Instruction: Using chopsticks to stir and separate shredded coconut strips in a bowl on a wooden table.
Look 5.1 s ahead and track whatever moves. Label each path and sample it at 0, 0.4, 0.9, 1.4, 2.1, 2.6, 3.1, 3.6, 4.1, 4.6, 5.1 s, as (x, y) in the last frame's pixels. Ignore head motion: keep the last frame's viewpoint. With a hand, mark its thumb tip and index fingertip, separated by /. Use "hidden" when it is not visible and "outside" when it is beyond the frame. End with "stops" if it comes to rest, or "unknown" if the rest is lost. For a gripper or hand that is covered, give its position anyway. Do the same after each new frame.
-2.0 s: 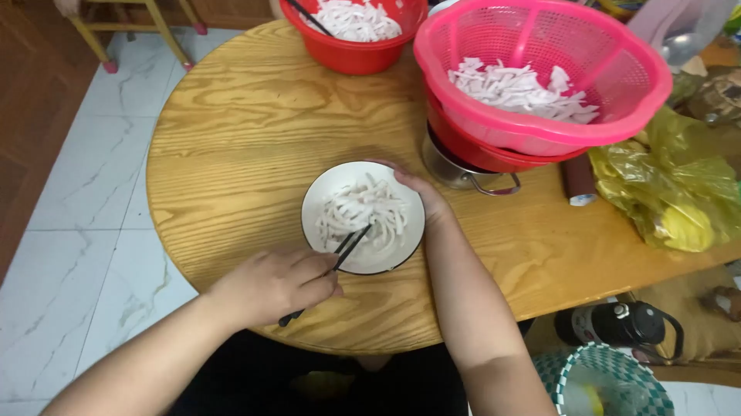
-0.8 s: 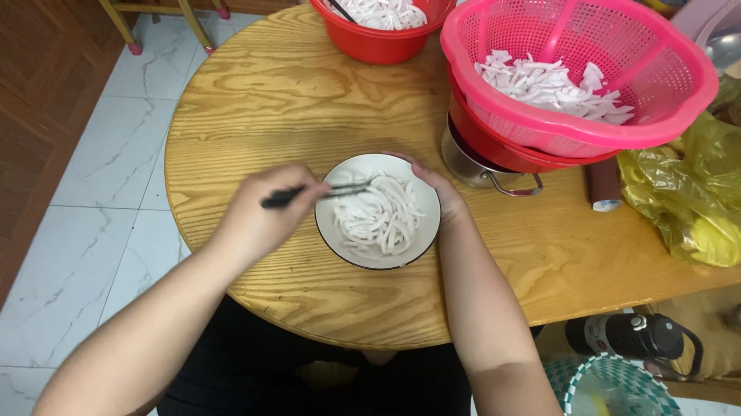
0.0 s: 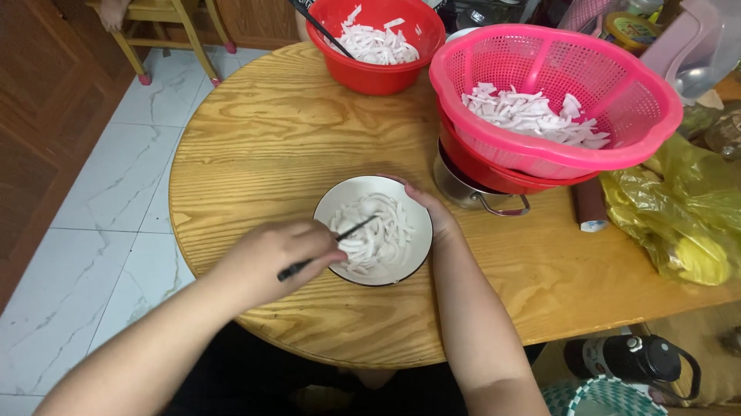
pair of black chopsticks: (329, 245) (308, 254) (324, 293) (328, 284) (319, 281) (342, 287) (330, 259) (290, 205) (298, 206) (294, 229) (309, 239)
left hand: (343, 257)/(332, 257) (327, 252)/(316, 256) (333, 312)/(318, 306) (330, 317)/(331, 306) (324, 300)/(327, 294) (350, 313)/(345, 297) (334, 282)/(332, 274) (282, 174)/(288, 191) (269, 169)/(283, 191) (280, 194)/(293, 215) (300, 218)/(307, 228)

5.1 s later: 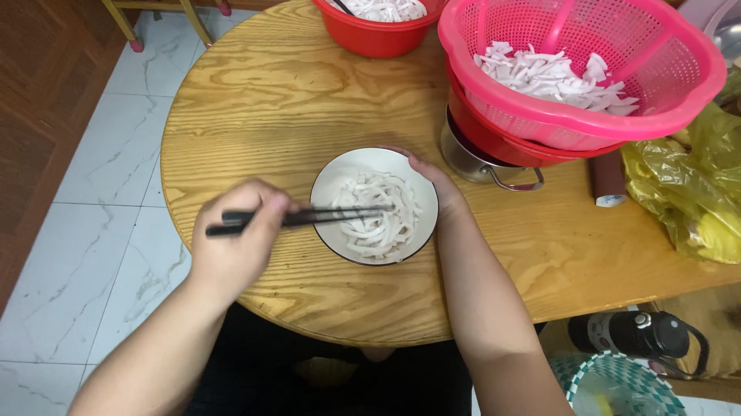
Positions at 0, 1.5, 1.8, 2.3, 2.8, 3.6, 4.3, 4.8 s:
pair of black chopsticks: (301, 217) (285, 192) (307, 234) (279, 198) (282, 205) (294, 205) stops
left hand: (291, 194)/(298, 205) (262, 156)/(276, 179) (321, 216)/(305, 228) (288, 183)/(269, 201) (269, 169)/(276, 188) (267, 186)/(279, 198) (264, 177)/(284, 198) (241, 175)/(266, 193)

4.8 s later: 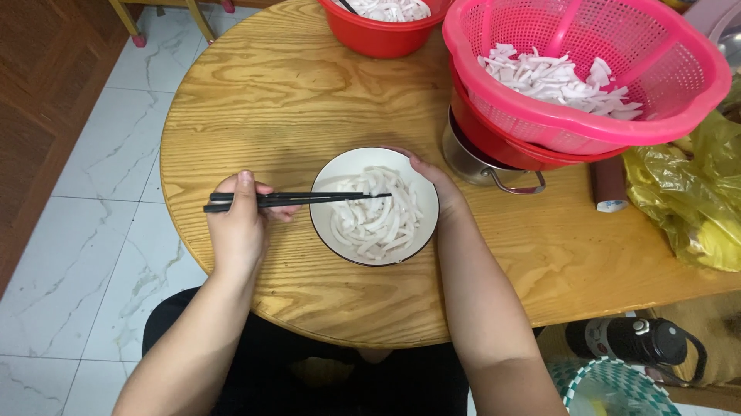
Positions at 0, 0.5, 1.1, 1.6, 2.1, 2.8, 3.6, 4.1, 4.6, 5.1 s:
pair of black chopsticks: (296, 200) (295, 210) (343, 235) (286, 221) (337, 212) (353, 279) (314, 224) (294, 205) (295, 202) (304, 186)
left hand: (242, 173)/(266, 193) (249, 191)/(270, 207) (357, 250)/(350, 244) (287, 198)/(282, 219) (315, 192)/(328, 202) (379, 288)/(364, 282) (329, 234)/(324, 233) (279, 179)/(293, 190) (256, 172)/(279, 193) (272, 148)/(291, 172)

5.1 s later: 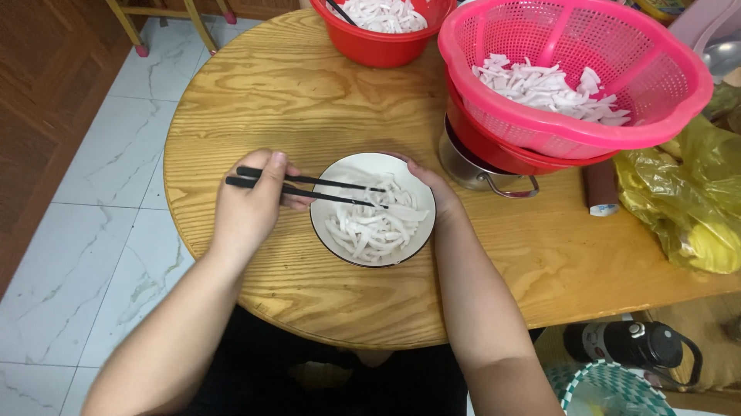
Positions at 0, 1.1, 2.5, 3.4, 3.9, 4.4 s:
pair of black chopsticks: (307, 187) (318, 179) (304, 132) (333, 146) (336, 141) (331, 140)
white bowl with dark rim: (373, 209) (373, 205) (381, 212) (369, 227) (370, 219) (370, 215)
left hand: (276, 151)/(294, 174) (300, 148)/(307, 170) (281, 80)/(301, 74) (363, 138)/(363, 139) (367, 146)/(372, 133) (359, 141)/(365, 125)
right hand: (409, 161)/(383, 150) (408, 175)/(373, 176) (409, 154)/(390, 152) (420, 158)/(392, 168) (425, 144)/(385, 154) (407, 168)/(387, 151)

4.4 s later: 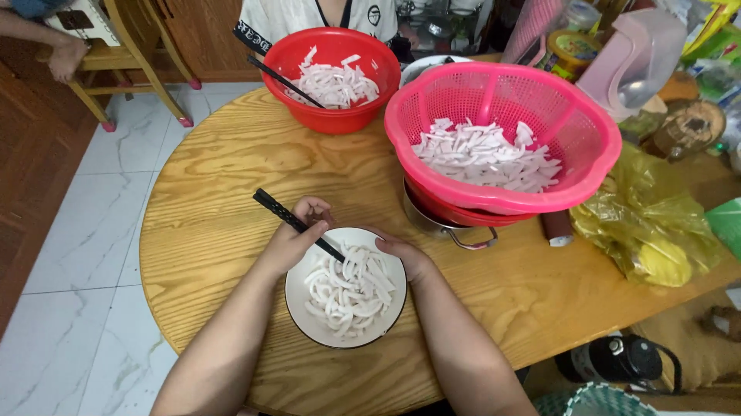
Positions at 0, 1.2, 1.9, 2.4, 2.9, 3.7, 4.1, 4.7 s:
pair of black chopsticks: (300, 226) (306, 238) (304, 243) (292, 238) (280, 256) (318, 244) (290, 257) (335, 289)
white bowl with dark rim: (346, 288) (367, 282) (365, 269) stops
portion of white coconut strips: (348, 290) (348, 290) (365, 273) (362, 273) (362, 274) (368, 276) (362, 276) (363, 269)
left hand: (326, 224)/(330, 207) (291, 218)/(306, 201) (309, 231)/(310, 241) (294, 229)/(289, 238) (286, 239)/(279, 256) (304, 222)/(312, 233) (285, 230)/(289, 246) (349, 297)/(338, 296)
right hand: (373, 240)/(354, 224) (389, 232)/(363, 219) (406, 212)/(366, 210) (395, 220)/(364, 209) stops

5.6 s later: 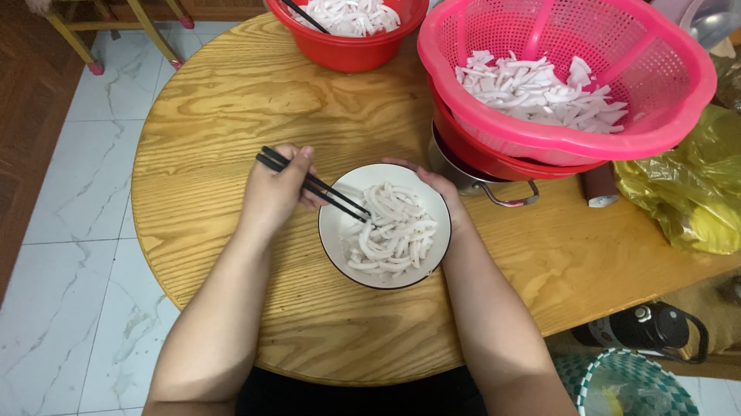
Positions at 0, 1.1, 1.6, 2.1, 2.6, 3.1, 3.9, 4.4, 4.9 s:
pair of black chopsticks: (314, 185) (325, 193) (331, 184) (340, 288) (350, 252) (306, 256) (343, 227) (299, 202) (283, 209)
left hand: (310, 149)/(317, 172) (318, 154)/(322, 180) (298, 139)/(313, 165) (319, 295)/(339, 301) (367, 259)/(353, 261) (319, 238)/(297, 260) (363, 237)/(344, 233) (283, 162)/(294, 187) (271, 171)/(281, 197)

